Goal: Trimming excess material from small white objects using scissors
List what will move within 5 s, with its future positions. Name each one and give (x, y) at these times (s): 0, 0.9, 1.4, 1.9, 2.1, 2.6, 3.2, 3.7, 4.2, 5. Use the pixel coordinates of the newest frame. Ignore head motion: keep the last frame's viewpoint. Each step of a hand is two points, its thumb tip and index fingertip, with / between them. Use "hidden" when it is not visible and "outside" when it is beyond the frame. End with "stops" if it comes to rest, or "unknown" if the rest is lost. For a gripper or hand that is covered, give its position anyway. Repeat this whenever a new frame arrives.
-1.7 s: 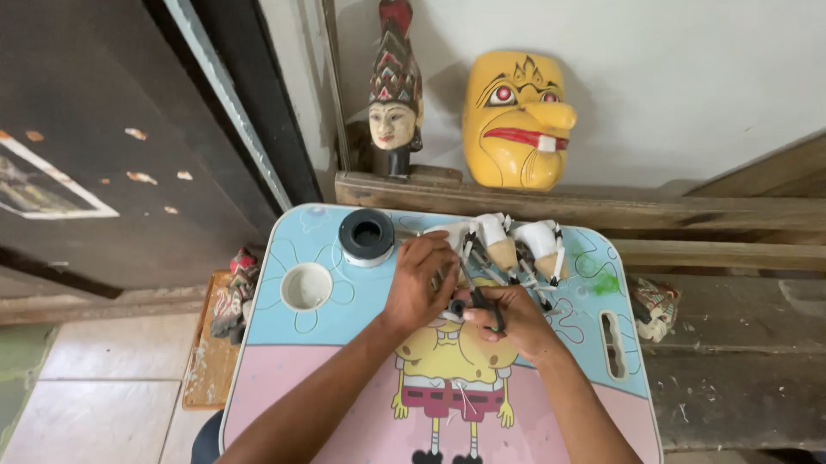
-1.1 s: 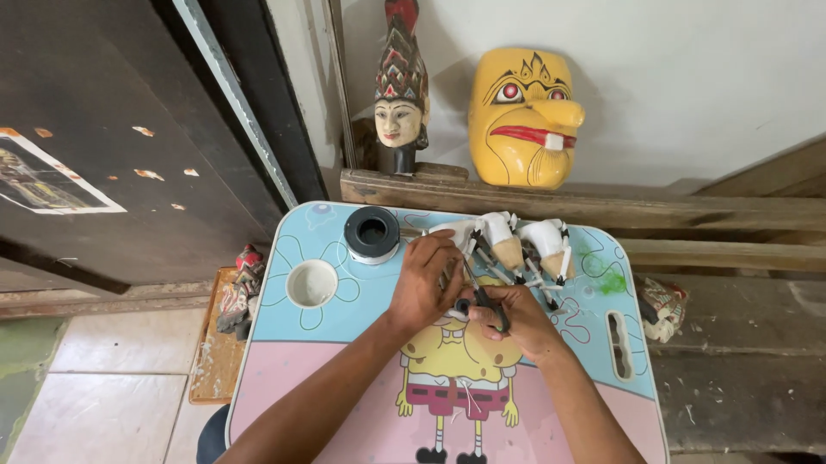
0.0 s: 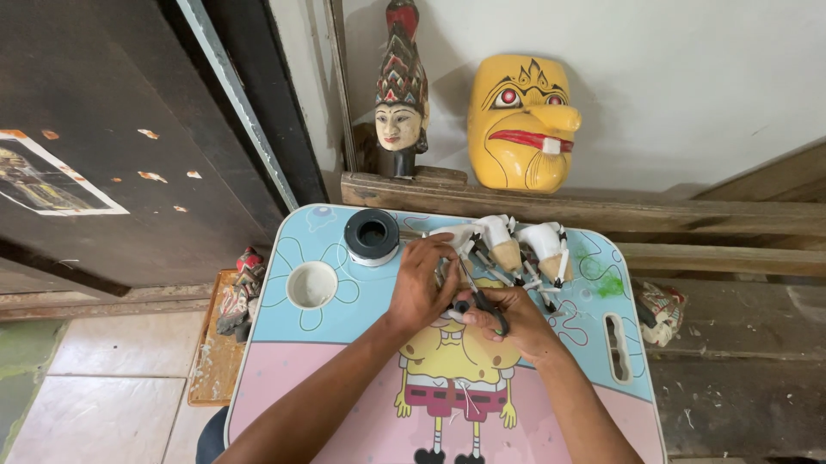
black-handled scissors: (481, 300) (483, 299) (483, 298) (483, 299) (483, 299) (481, 299) (479, 299) (529, 273) (501, 280) (515, 275)
left hand: (455, 260)/(453, 264) (459, 264)/(457, 267) (463, 267)/(461, 270) (464, 269)/(462, 273) (464, 270)/(463, 272) (463, 268)/(460, 273) (462, 267)/(458, 272) (452, 261)/(457, 264) (473, 267)/(462, 269) (484, 293)/(482, 283)
right hand: (461, 316)/(464, 314) (459, 316)/(462, 311) (460, 315)/(462, 311) (461, 316)/(469, 318) (461, 316)/(468, 317) (460, 315)/(464, 315) (458, 315)/(460, 309) (501, 273)/(518, 254) (483, 285)/(499, 271) (507, 278)/(507, 270)

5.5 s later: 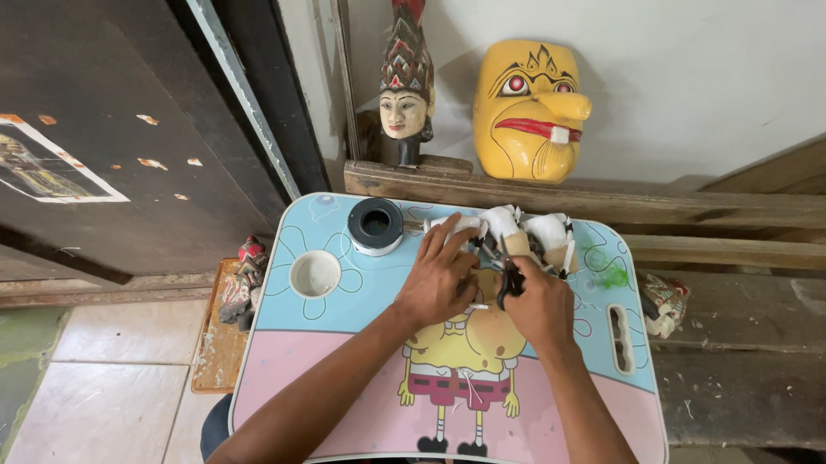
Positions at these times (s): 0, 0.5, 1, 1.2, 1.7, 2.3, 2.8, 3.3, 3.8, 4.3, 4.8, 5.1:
black-handled scissors: (508, 273) (511, 275) (510, 277) (508, 276) (530, 271) (531, 274) (521, 286) (502, 298) (500, 282) (496, 286) (497, 286) (492, 293)
white wooden puppet torso with jointed arms: (458, 227) (449, 228) (447, 228) (446, 226) (436, 224) (433, 222) (428, 218) stops
white wooden puppet torso with jointed arms: (507, 231) (511, 234) (510, 236) (509, 235) (491, 242) (488, 236) (477, 229) (477, 235) stops
left hand: (474, 280)/(473, 270) (481, 281)/(483, 264) (484, 279)/(490, 266) (481, 281)/(487, 276) (483, 276)/(485, 255) (484, 278)/(491, 258) (482, 266)/(484, 251) (480, 270)/(483, 260) (472, 256)/(445, 277) (474, 255)/(442, 276) (477, 257)/(459, 269) (474, 256)/(452, 271)
right hand: (501, 273)/(509, 268) (498, 280)/(513, 268) (491, 282)/(503, 274) (490, 287)/(503, 273) (508, 278)/(523, 268) (516, 287)/(536, 271) (510, 281)/(517, 275) (486, 285)/(499, 282) (477, 290)/(497, 266) (488, 289)/(493, 265) (482, 298)/(493, 269) (477, 305)/(488, 278)

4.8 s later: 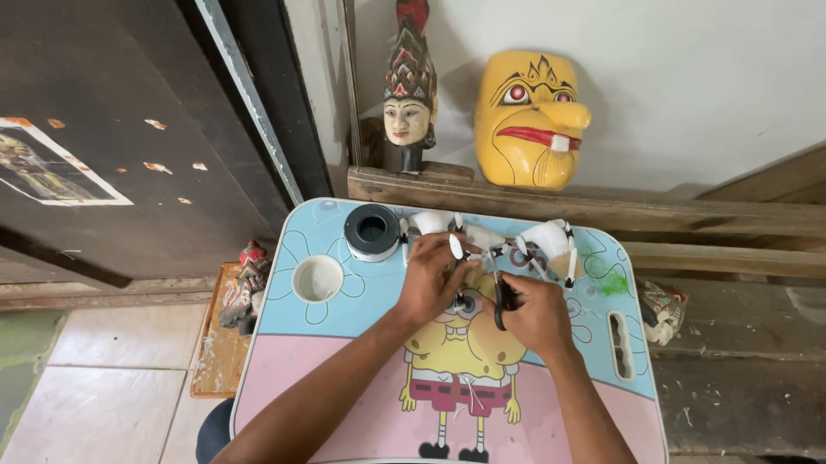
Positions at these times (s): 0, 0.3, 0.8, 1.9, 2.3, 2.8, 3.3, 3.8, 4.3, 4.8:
left hand: (480, 261)/(462, 273) (477, 260)/(455, 275) (469, 263)/(466, 270) (474, 261)/(466, 264) (475, 261)/(470, 262) (477, 261)/(461, 270) (471, 260)/(473, 253) stops
right hand: (485, 302)/(496, 274) (480, 309)/(491, 282) (482, 307)/(489, 279) (479, 318)/(487, 286) (479, 310)/(485, 280) (484, 309)/(485, 287) (535, 288)/(482, 293) (540, 277)/(485, 282) (535, 278)/(485, 282) (532, 277)/(486, 283)

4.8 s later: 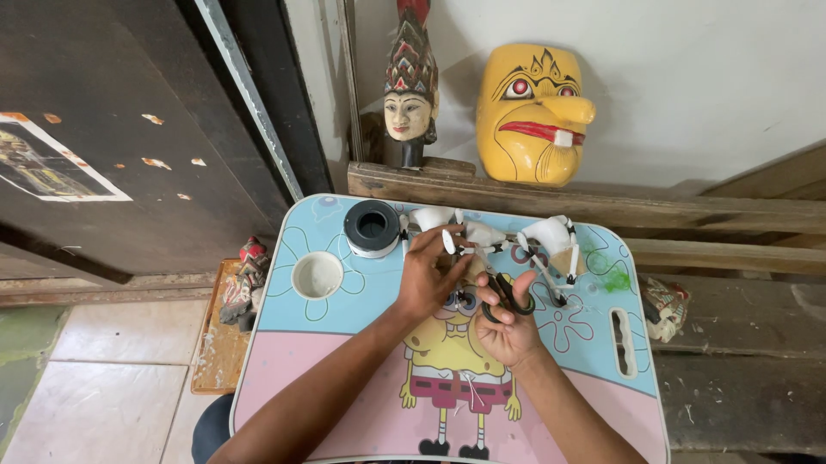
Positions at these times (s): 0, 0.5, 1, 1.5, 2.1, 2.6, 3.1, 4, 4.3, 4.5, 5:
black-handled scissors: (498, 285) (501, 287) (499, 286) (506, 281) (530, 273) (503, 278) (497, 275) (535, 261) (508, 275) (503, 278) (510, 278)
white wooden puppet torso with jointed arms: (554, 240) (554, 240) (554, 240) (554, 240) (554, 240) (554, 240) (554, 240) (540, 241) (509, 248) (506, 249) (503, 255)
left hand: (469, 255)/(466, 248) (471, 255)/(467, 245) (472, 256)/(467, 246) (467, 253)/(470, 249) (460, 255)/(471, 253) (505, 322)/(496, 261) (494, 302)/(493, 247) (490, 281)/(489, 256) (481, 265)/(477, 254) (479, 261)/(476, 258) (470, 254)/(466, 259)
right hand: (529, 274)/(483, 280) (544, 278)/(485, 284) (533, 278)/(482, 282) (537, 277)/(492, 275) (530, 269)/(516, 265) (475, 288)/(487, 273) (472, 290)/(492, 254) (522, 267)/(537, 243) (492, 278)/(507, 254) (492, 279)/(505, 256) (492, 281)/(515, 254)

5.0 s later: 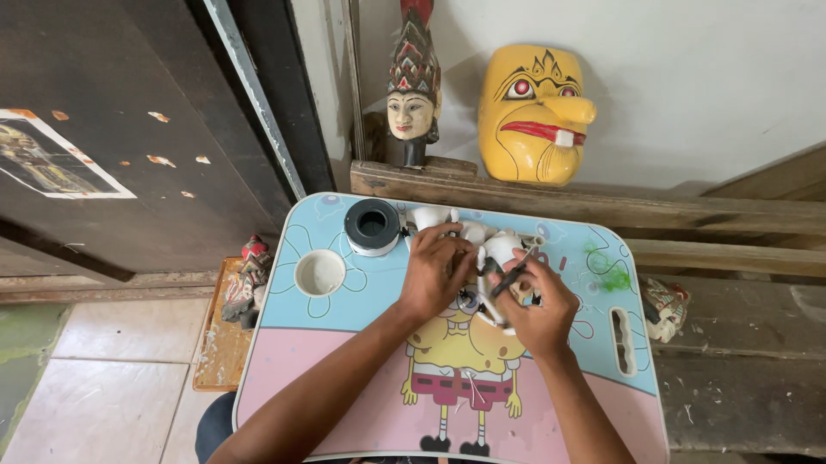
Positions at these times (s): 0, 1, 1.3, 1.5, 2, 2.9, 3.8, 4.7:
black-handled scissors: (512, 275) (486, 289) stops
right hand: (495, 278)/(518, 251) (473, 307)/(468, 291) (470, 307)/(468, 287) (472, 309)/(468, 285) (472, 309)/(468, 283) (478, 304)/(469, 281) (480, 300)/(470, 283) (483, 288)/(472, 286)

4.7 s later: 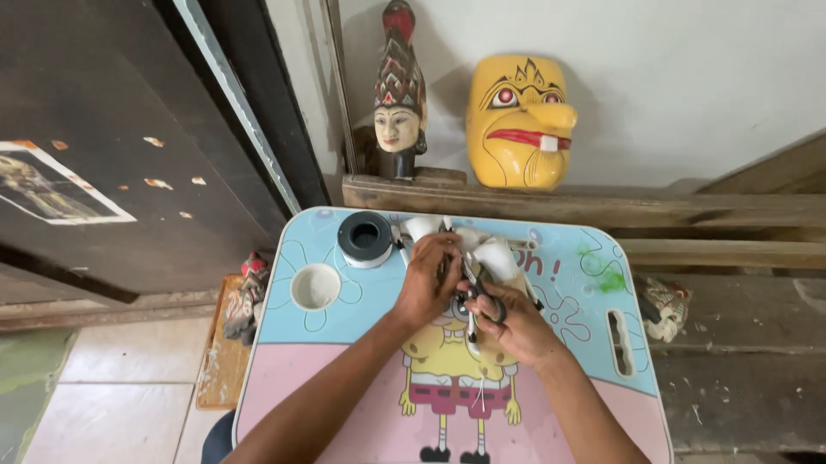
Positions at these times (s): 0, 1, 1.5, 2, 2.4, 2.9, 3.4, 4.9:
black-handled scissors: (478, 290) (485, 286) (487, 289) (492, 294) (488, 293) (499, 291) (516, 281) (512, 280)
left hand: (459, 258)/(457, 257) (465, 262)/(464, 263) (468, 266)/(466, 265) (466, 263)/(464, 264) (465, 263)/(463, 264) (451, 259)/(454, 260) (468, 271)/(464, 262) (471, 267)/(472, 264)
right hand: (476, 294)/(466, 292) (483, 289)/(468, 288) (482, 298)/(468, 291) (490, 294)/(485, 308) (475, 302)/(477, 307) (489, 298)/(479, 288) (493, 279)/(508, 264) (494, 276)/(506, 259)

